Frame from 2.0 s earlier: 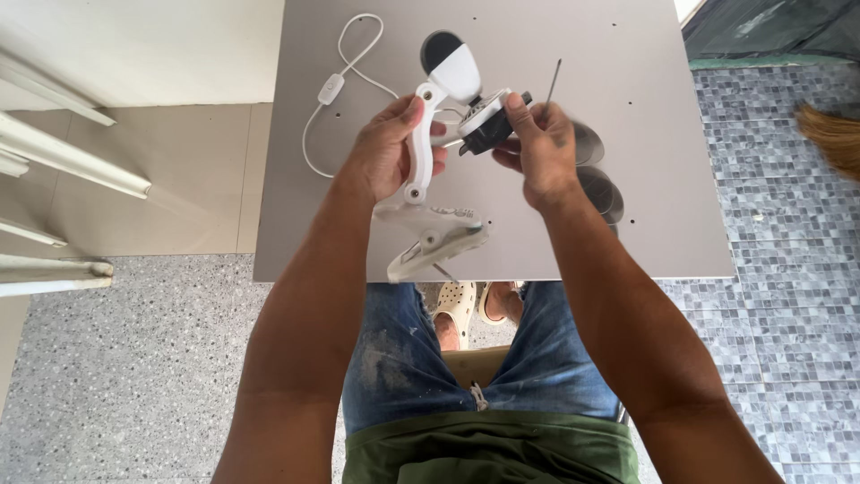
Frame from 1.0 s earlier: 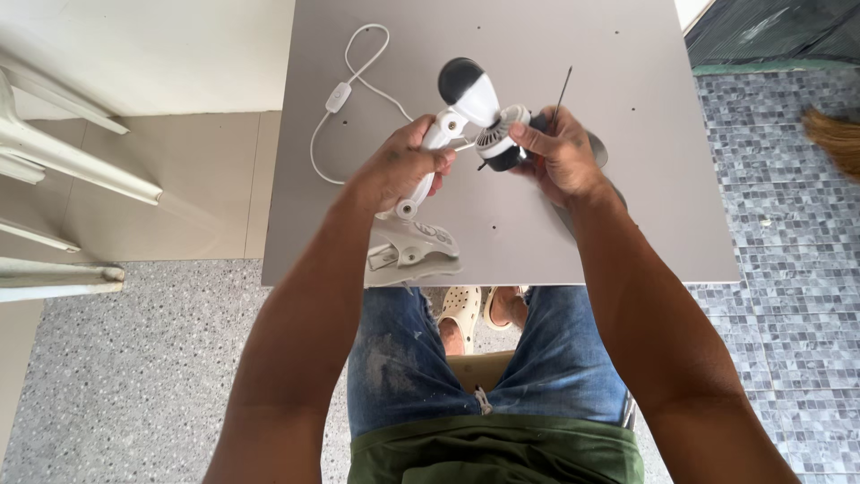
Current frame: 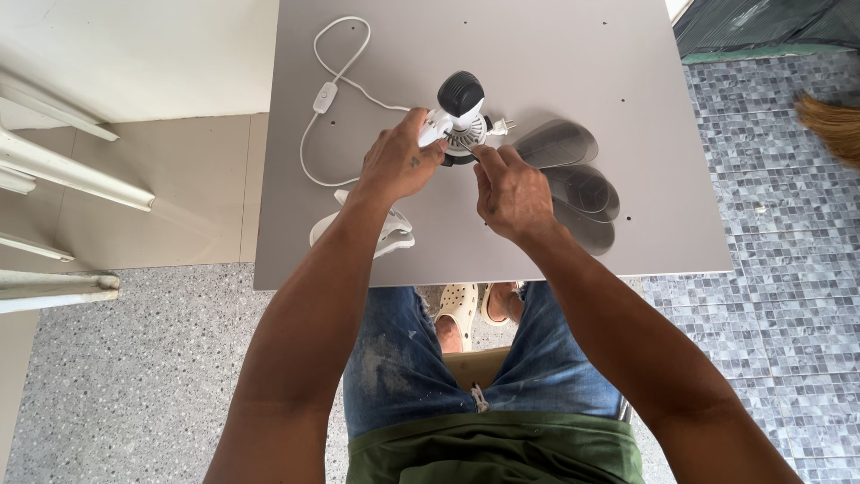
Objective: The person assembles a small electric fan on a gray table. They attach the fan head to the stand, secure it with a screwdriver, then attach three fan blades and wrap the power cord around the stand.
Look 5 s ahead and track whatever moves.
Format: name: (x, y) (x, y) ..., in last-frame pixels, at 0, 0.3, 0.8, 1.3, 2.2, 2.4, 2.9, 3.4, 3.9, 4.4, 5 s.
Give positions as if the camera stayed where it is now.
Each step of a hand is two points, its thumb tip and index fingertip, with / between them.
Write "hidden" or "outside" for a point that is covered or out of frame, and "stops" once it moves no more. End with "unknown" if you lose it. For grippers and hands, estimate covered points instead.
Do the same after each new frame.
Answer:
white clip-on fan body with cord: (438, 129) (438, 130) (443, 132) (439, 136) (435, 167) (435, 168) (424, 166) (406, 164) (410, 160) (403, 173) (388, 161)
orange-handled screwdriver: (473, 153) (473, 152) (473, 151) (467, 161) (514, 178) (503, 170) (511, 163) (520, 142) (544, 99) (481, 146) (484, 164)
left hand: (443, 147)/(430, 126) (442, 148)/(425, 120) (441, 149)/(429, 121) (438, 155)/(428, 124) (415, 187)/(425, 160) (413, 183)/(423, 160) (427, 158)/(433, 160) (413, 169)/(417, 158) (416, 172)/(425, 155) (403, 163)/(408, 162) (407, 171)/(389, 162)
right hand: (479, 169)/(480, 150) (479, 170)/(479, 149) (471, 162)/(467, 148) (470, 162)/(457, 166) (481, 147)/(469, 164) (462, 150)/(458, 151) (477, 174)/(489, 158) (516, 131)/(514, 137) (510, 114)/(537, 115) (468, 157)/(484, 163) (500, 189)/(504, 178)

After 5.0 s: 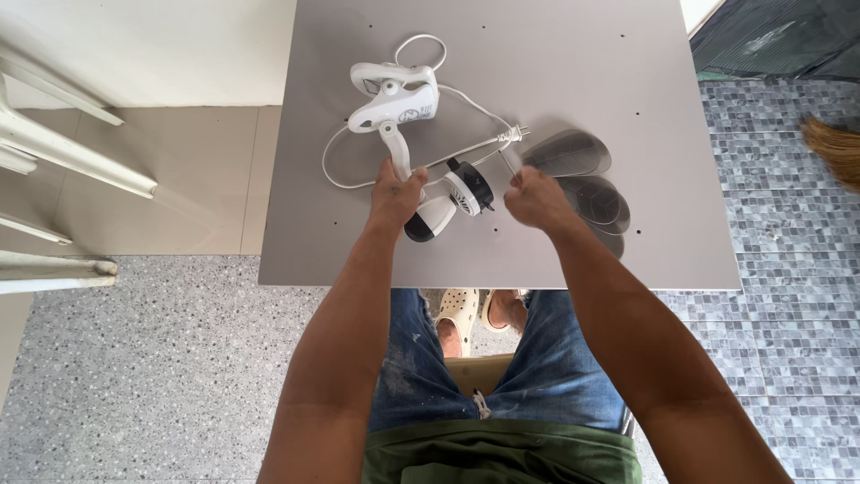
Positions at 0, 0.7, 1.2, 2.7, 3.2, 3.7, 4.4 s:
white clip-on fan body with cord: (403, 161) (400, 164) (400, 171) (460, 124) (440, 134) (436, 131) (424, 124)
orange-handled screwdriver: (512, 169) (473, 228) stops
translucent gray fan blade: hidden hidden (575, 251) (582, 233) (553, 192) (563, 192) (546, 198)
translucent gray fan blade: (591, 199) (567, 198) (556, 204) (561, 184) (548, 168) stops
left hand: (422, 172)/(404, 162) (442, 192)/(405, 160) (435, 251)/(431, 188) (493, 177)/(440, 155) (497, 160)/(484, 147) (484, 171)/(454, 151) (468, 158)/(445, 153)
right hand: (513, 194)/(517, 183) (569, 225)/(581, 198) (554, 214)/(561, 210) (479, 172)/(489, 145) (560, 220)/(568, 193) (574, 217)/(578, 198) (561, 179)/(557, 165)

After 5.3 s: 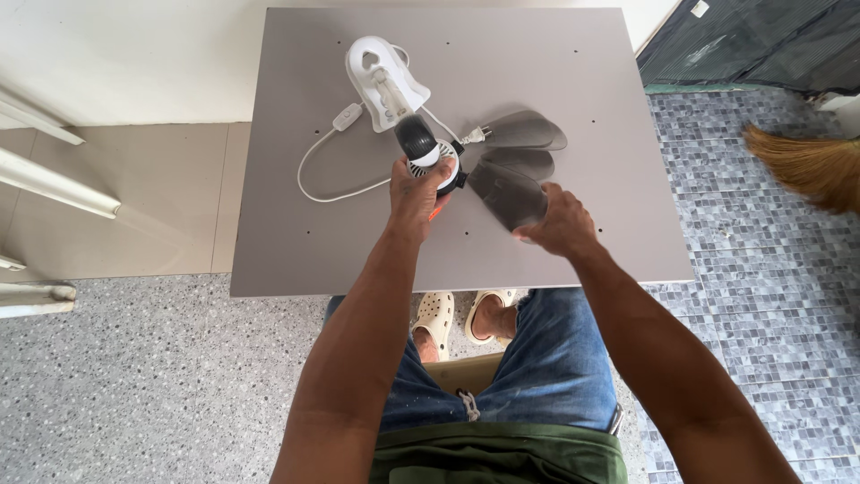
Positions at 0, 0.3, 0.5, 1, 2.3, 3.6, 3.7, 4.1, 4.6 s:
translucent gray fan blade: (508, 195) (513, 195) (514, 196) (511, 197) (499, 209) (419, 242) stops
translucent gray fan blade: (523, 161) (523, 161) (523, 161) (523, 161) (523, 161) (498, 196) stops
right hand: (517, 236)/(544, 189) (538, 196)/(534, 177) (531, 194)/(526, 176) (529, 193)/(525, 176) (499, 194)/(505, 182) (527, 192)/(523, 191) (527, 192)/(523, 192) stops

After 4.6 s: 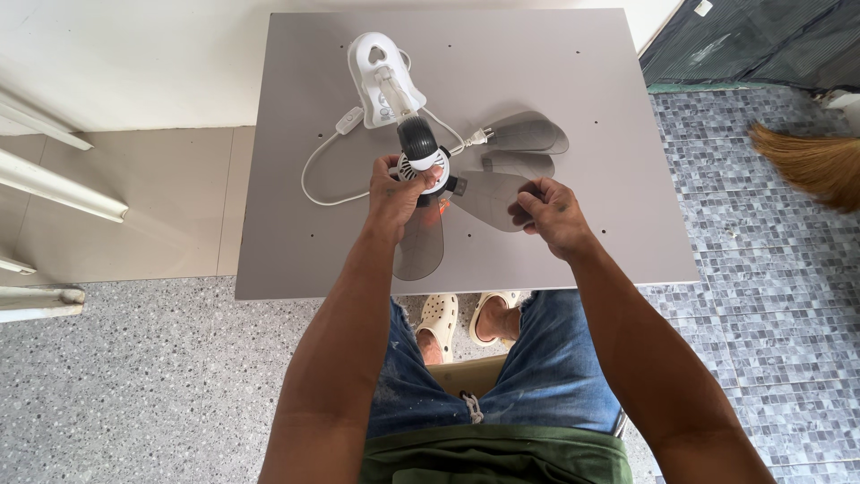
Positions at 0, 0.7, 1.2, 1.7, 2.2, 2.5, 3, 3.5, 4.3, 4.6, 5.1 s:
white clip-on fan body with cord: (411, 129) (414, 128) (415, 129) (423, 125) (435, 129) (439, 142) (440, 127) (434, 123) (417, 130) stops
translucent gray fan blade: (419, 242) (421, 242) (419, 243) (416, 240) (375, 226) (382, 236) (357, 201) (347, 190) (342, 201) stops
translucent gray fan blade: (494, 199) (493, 199) (487, 203) (480, 208) (455, 240) (456, 256) (444, 241) (429, 238) (420, 248) stops
translucent gray fan blade: (519, 163) (519, 163) (519, 163) (519, 163) (519, 163) (519, 163) (519, 163) (519, 163) (501, 183) (496, 177) (486, 183)
left hand: (442, 173)/(406, 162) (441, 174)/(408, 159) (445, 175)/(415, 160) (447, 175)/(416, 154) (435, 186)/(407, 152) (416, 203)/(409, 157) (398, 218)/(397, 195) (421, 170)/(424, 170) (409, 179)/(413, 180) stops
right hand: (522, 192)/(517, 195) (521, 194)/(516, 196) (495, 191)/(502, 193) (496, 198)/(498, 199) (470, 185)/(463, 181) (424, 192)/(432, 176) (419, 167)/(424, 161) (457, 172)/(451, 165) (511, 200)/(512, 183) (511, 180)/(518, 154) (508, 169)/(506, 156)

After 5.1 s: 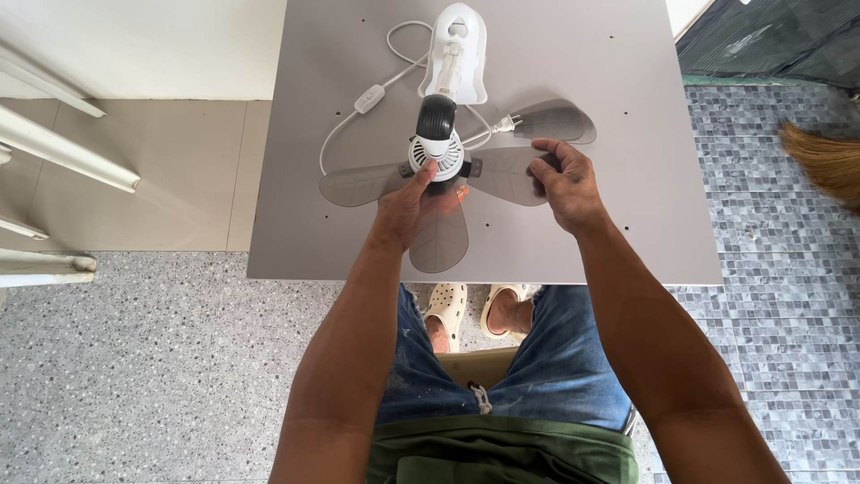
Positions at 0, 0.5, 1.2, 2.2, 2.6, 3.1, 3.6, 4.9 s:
white clip-on fan body with cord: (438, 110) (439, 110) (450, 123) (461, 95) (433, 110) (448, 113) (453, 119) (467, 122)
translucent gray fan blade: (360, 186) (361, 185) (369, 190) (351, 103) (343, 117) (360, 116) (389, 111) (408, 108)
translucent gray fan blade: (438, 235) (440, 235) (443, 244) (384, 194) (360, 205) (372, 203) (366, 187) (373, 182)
translucent gray fan blade: (511, 175) (509, 176) (505, 193) (472, 206) (456, 217) (465, 218) (445, 238) (444, 242)
translucent gray fan blade: (552, 121) (552, 121) (552, 121) (552, 121) (552, 121) (538, 144) (531, 176) (509, 199)
left hand: (432, 165)/(440, 171) (432, 163)/(440, 169) (444, 178)/(451, 183) (444, 175)/(448, 162) (423, 154)/(446, 178) (434, 158)/(447, 169) (434, 166)/(448, 175) (444, 173)/(456, 181)
right hand: (534, 161)/(533, 147) (531, 164)/(529, 150) (516, 179)/(523, 167) (483, 194)/(485, 189) (541, 170)/(561, 126) (547, 183)/(543, 173) (558, 148)/(547, 146) (516, 178)/(513, 176)

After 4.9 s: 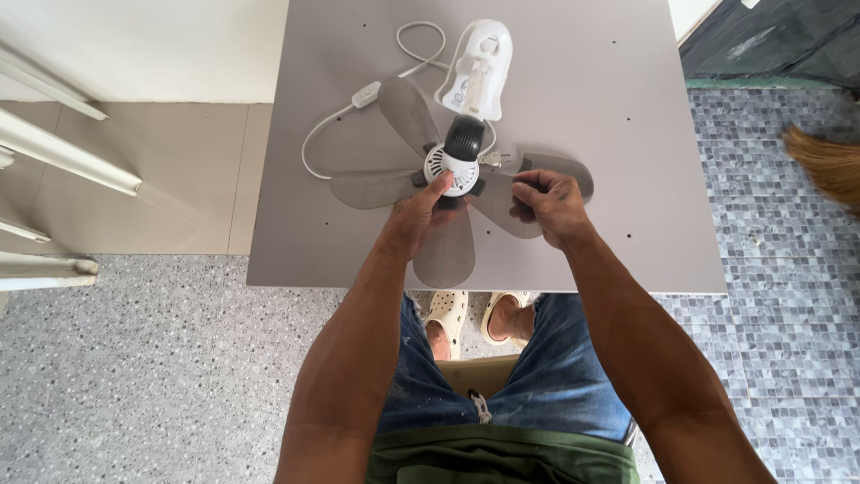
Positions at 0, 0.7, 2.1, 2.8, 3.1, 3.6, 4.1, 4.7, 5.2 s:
white clip-on fan body with cord: (466, 129) (467, 101) (472, 124) (474, 123) (473, 124) stops
translucent gray fan blade: (407, 114) (432, 74) (474, 92) stops
translucent gray fan blade: (372, 188) (360, 102) (386, 101) (387, 101) (387, 103) (386, 104) (386, 106) (393, 104) (386, 102)
translucent gray fan blade: (443, 249) (385, 191) (358, 185) stops
translucent gray fan blade: (508, 206) (471, 212) (442, 241) stops
translucent gray fan blade: (558, 173) (558, 173) (515, 191) (516, 188) (512, 187) (501, 191) (496, 189) stops
left hand: (444, 179)/(456, 187) (443, 186)/(448, 171) (437, 167)/(432, 148) (439, 168)/(431, 149) (439, 170)/(434, 154) (439, 169)/(437, 157) (438, 162)/(447, 162) (440, 165)/(447, 163) (439, 169)/(453, 174)
right hand: (515, 185)/(513, 182) (491, 191)/(486, 189) (526, 196)/(525, 170) (528, 192)/(525, 167) (527, 189)/(523, 164) (525, 188)/(521, 162) (515, 167)/(522, 156) stops

